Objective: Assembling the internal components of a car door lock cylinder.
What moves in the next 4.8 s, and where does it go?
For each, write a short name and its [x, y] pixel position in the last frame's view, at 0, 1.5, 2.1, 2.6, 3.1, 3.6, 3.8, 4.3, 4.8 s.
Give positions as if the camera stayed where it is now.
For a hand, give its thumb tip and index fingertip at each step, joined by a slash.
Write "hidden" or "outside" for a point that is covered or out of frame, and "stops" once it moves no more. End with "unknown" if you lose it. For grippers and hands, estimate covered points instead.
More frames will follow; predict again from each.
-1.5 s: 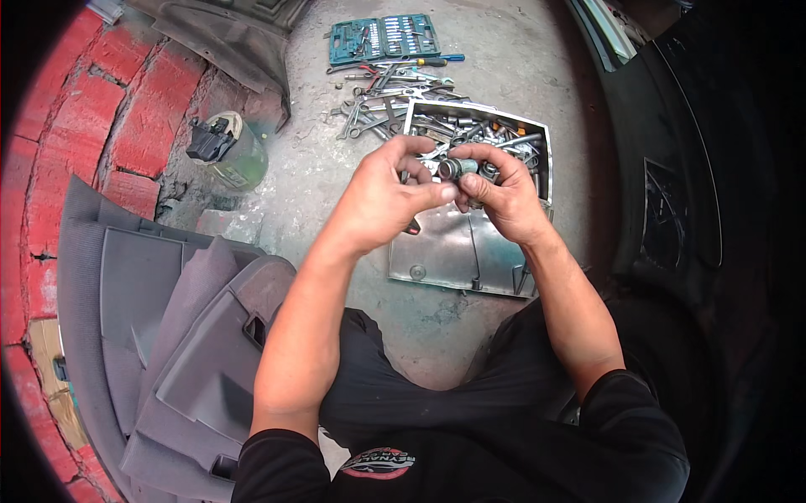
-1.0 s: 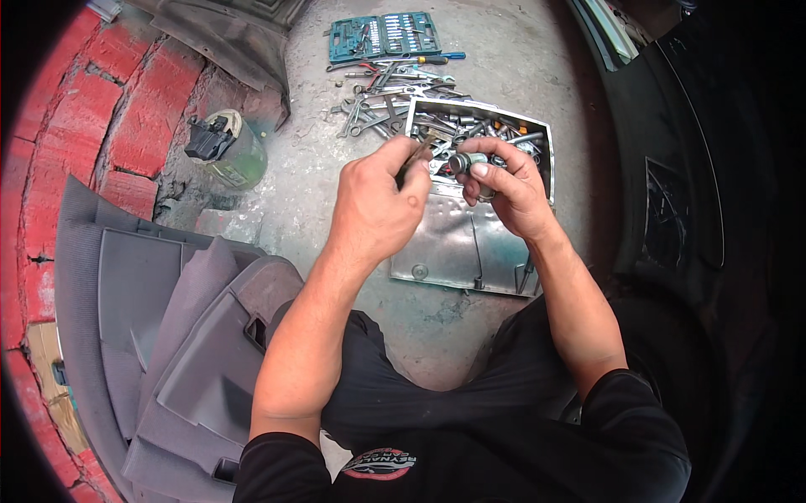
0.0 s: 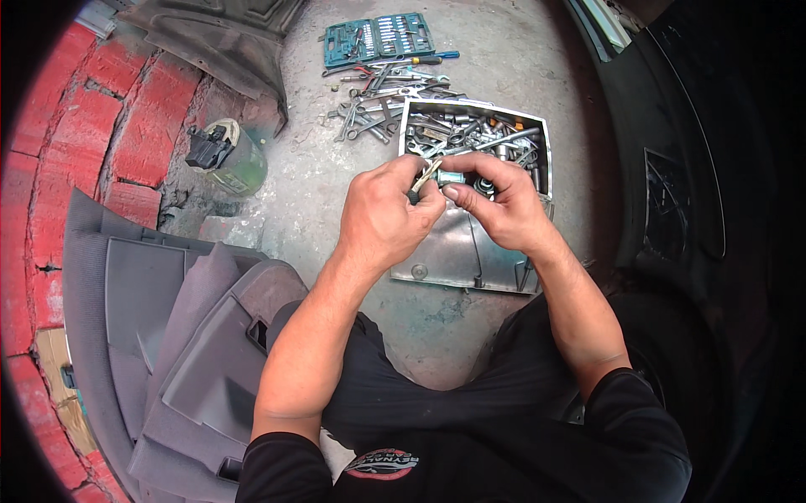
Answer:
silver lock cylinder: [451, 177] [456, 168] [454, 175] [461, 175] [461, 179] [458, 180] [457, 183] [459, 155] [466, 175]
bunch of car keys: [424, 177] [423, 165] [427, 163] hidden hidden hidden hidden [418, 164] [444, 173]
left hand: [427, 187]/[424, 171] [434, 168]/[433, 170] [430, 166]/[430, 152] [435, 187]/[439, 176] [435, 197]/[431, 197] [431, 192]/[429, 190] [432, 191]/[430, 188] [425, 170]/[421, 169] [433, 180]/[431, 177]
right hand: [446, 195]/[442, 167] [456, 176]/[458, 160] [440, 187]/[443, 140] [449, 179]/[443, 144] [444, 187]/[438, 159] [439, 188]/[440, 158] [437, 189]/[437, 162] [459, 162]/[442, 146] [474, 152]/[444, 147]

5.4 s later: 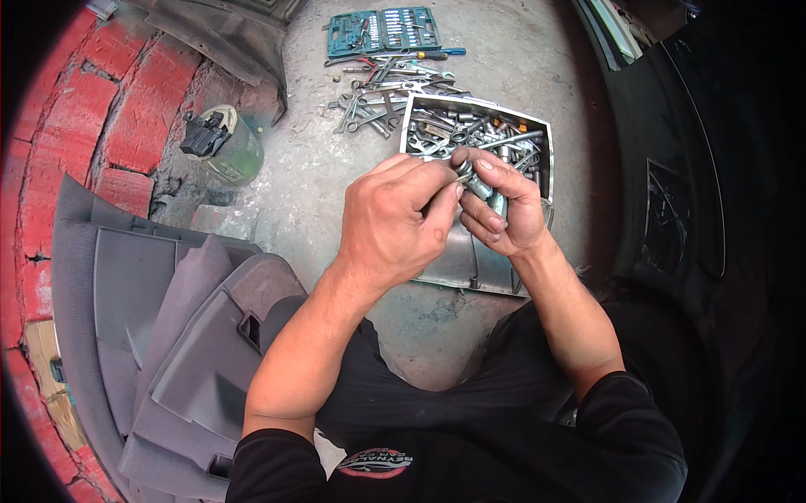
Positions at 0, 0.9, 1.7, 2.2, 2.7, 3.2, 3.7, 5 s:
silver lock cylinder: [476, 184] [467, 186] [464, 193] [457, 200] [457, 200] [459, 199] [460, 198] [448, 177]
second metal lock cylinder: [497, 205] [497, 187] hidden hidden hidden hidden [479, 200] [478, 189]
bunch of car keys: [458, 181] [409, 165] [439, 191] hidden hidden hidden hidden hidden
left hand: [446, 191]/[447, 184] [409, 174]/[406, 169] [433, 193]/[430, 178] [433, 199]/[429, 187] [431, 200]/[427, 191] [442, 206]/[434, 197] [433, 200]/[429, 190] [418, 195]/[421, 168]
right hand: [486, 158]/[453, 159] [446, 204]/[445, 176] [445, 191]/[448, 170] [446, 199]/[442, 178] [445, 201]/[441, 181] [449, 204]/[450, 189] [444, 201]/[441, 179] [437, 194]/[439, 158]

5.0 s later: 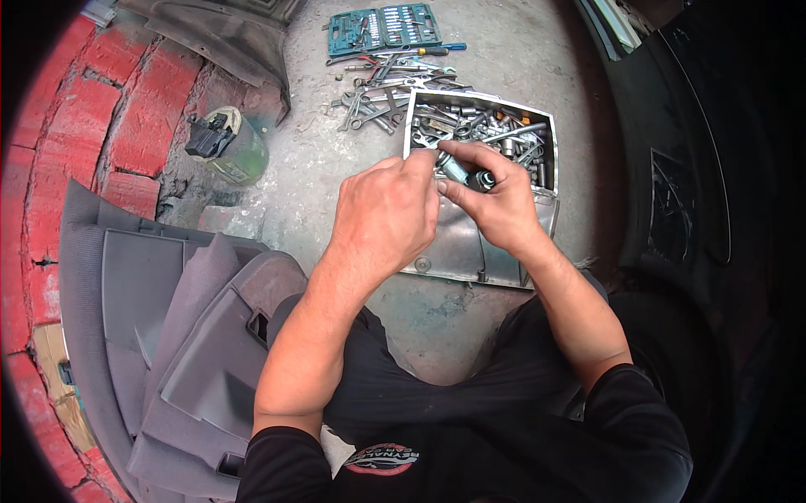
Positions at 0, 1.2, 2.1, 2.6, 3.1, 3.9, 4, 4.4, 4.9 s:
silver lock cylinder: [452, 169] [472, 166] [470, 175] [469, 174] [472, 185] [528, 130] [519, 124] [506, 127] [487, 140]
second metal lock cylinder: [482, 180] [495, 180] hidden hidden hidden [549, 139] [547, 139] [532, 151] [510, 160]
bunch of car keys: hidden [436, 154] hidden hidden hidden [429, 239] [430, 247] stops
wire pick with coil spring end: [482, 274] [482, 274] [482, 274] [482, 274] [482, 274] [482, 274] [482, 274] [492, 234] [343, 229]
left hand: [423, 186]/[426, 160] [428, 160]/[428, 150] [449, 181]/[448, 174] [444, 178]/[449, 171] [450, 192]/[449, 189] [473, 230]/[463, 220] [484, 229]/[466, 232] [470, 192]/[471, 196] [442, 171]/[472, 137]
right hand: [442, 185]/[443, 149] [454, 175]/[454, 139] [455, 180]/[455, 146] [454, 179]/[458, 146] [455, 188]/[450, 156] [514, 127]/[516, 116] [511, 128]/[514, 115] [499, 138]/[496, 118] [473, 151]/[470, 126]

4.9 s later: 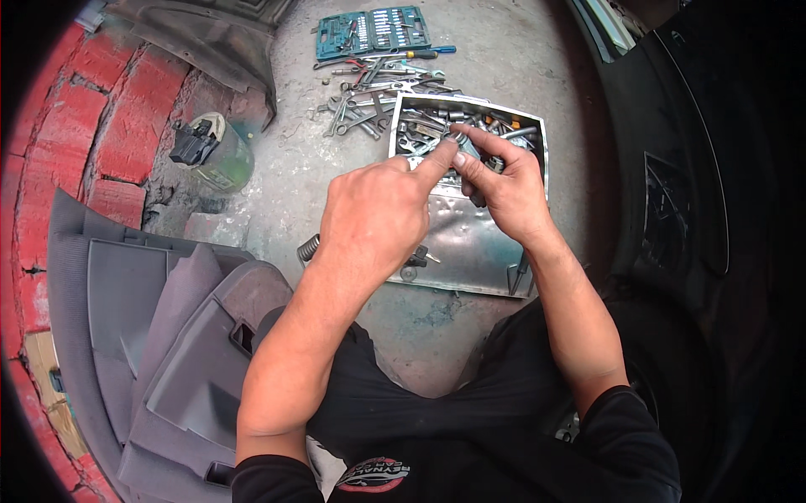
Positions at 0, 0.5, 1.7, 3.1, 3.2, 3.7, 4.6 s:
silver lock cylinder: [465, 147] [451, 154] [445, 163] [441, 181] [442, 174] [449, 163] [443, 164]
second metal lock cylinder: [491, 167] [482, 171] [479, 178] [474, 184] [477, 182] [484, 171] hidden
wire pick with coil spring end: [309, 248] [293, 264] [291, 269] [354, 269] [361, 271] hidden hidden
left hand: [416, 182]/[448, 144] [400, 188]/[424, 154] [401, 199]/[421, 167] [434, 165]/[435, 169] [434, 164]/[434, 164] [437, 171]/[428, 162] [458, 201]/[460, 220]
right hand: [450, 159]/[449, 132] [438, 165]/[440, 138] [436, 177]/[435, 149] [438, 196]/[433, 154] [439, 187]/[437, 153] [451, 165]/[445, 155] [442, 182]/[446, 154]

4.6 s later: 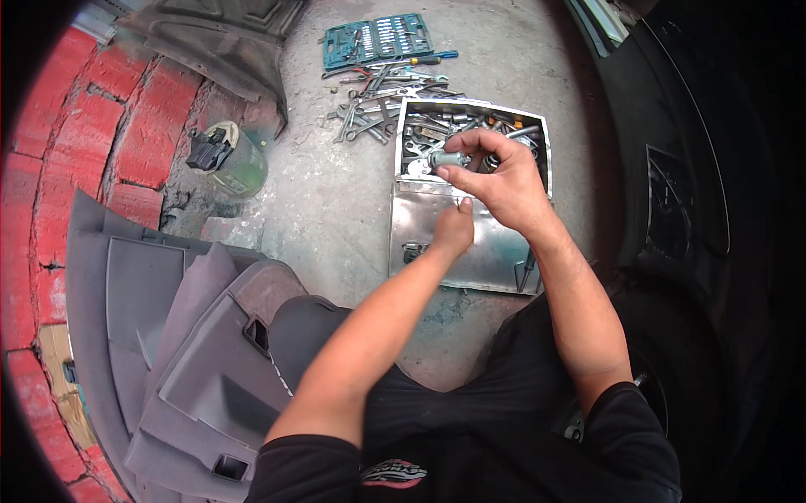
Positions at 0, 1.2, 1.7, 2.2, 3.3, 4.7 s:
silver lock cylinder: [447, 158] [483, 125] [486, 109] [460, 126] [446, 142] [434, 153]
second metal lock cylinder: hidden [497, 164] [493, 145] [472, 162] stops
bunch of car keys: [413, 253] [411, 248] [465, 147] [423, 169] [434, 151] [431, 168]
left hand: [468, 200]/[472, 219] [438, 248]/[436, 245] [432, 167]/[427, 168] [417, 164]/[410, 162] [419, 178]/[417, 177] [422, 181]/[411, 185]
right hand: [447, 174]/[450, 149] [496, 124]/[473, 111] [498, 108]/[477, 94] [458, 131]/[447, 116] [434, 151]/[434, 138] [435, 159]/[423, 140]

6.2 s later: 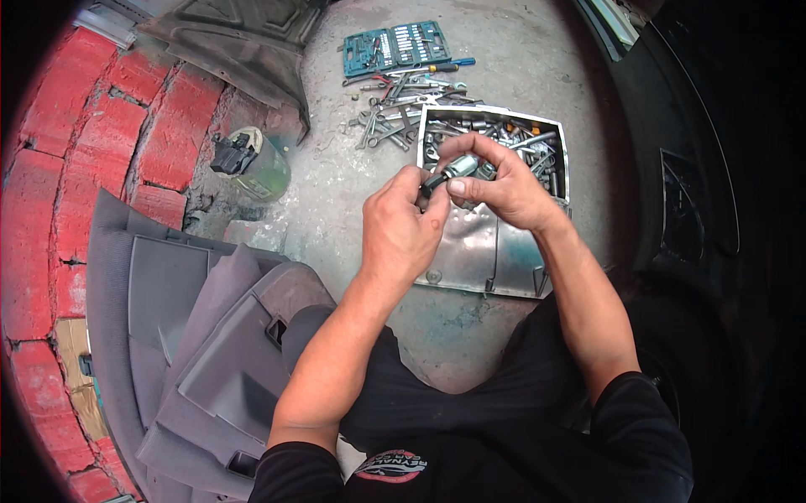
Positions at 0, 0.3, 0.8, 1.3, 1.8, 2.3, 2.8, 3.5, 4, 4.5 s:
silver lock cylinder: [461, 167] [468, 180] [463, 184] [468, 180] [469, 182] [472, 184] [460, 184] [482, 162] [457, 170] [407, 136]
second metal lock cylinder: [486, 172] [492, 180] [489, 187] [500, 175] [500, 180] [500, 182] [488, 180] [514, 166] hidden hidden
bunch of car keys: [429, 187] [437, 204] [437, 196] [441, 191] [440, 192] [443, 195] [444, 240] [444, 269] stops
left hand: [434, 187]/[423, 185] [441, 205]/[435, 197] [436, 201]/[429, 191] [438, 197]/[439, 187] [437, 198]/[438, 188] [430, 200]/[430, 190] [457, 239]/[461, 235] [453, 169]/[451, 148] [441, 183]/[441, 164] [395, 151]/[390, 133]
right hand: [449, 188]/[439, 157] [457, 199]/[444, 181] [453, 206]/[441, 177] [462, 198]/[451, 171] [461, 204]/[449, 172] [467, 198]/[456, 173] [449, 206]/[443, 168] [475, 178]/[472, 149] [459, 187]/[461, 144] [723, 171]/[643, 92]

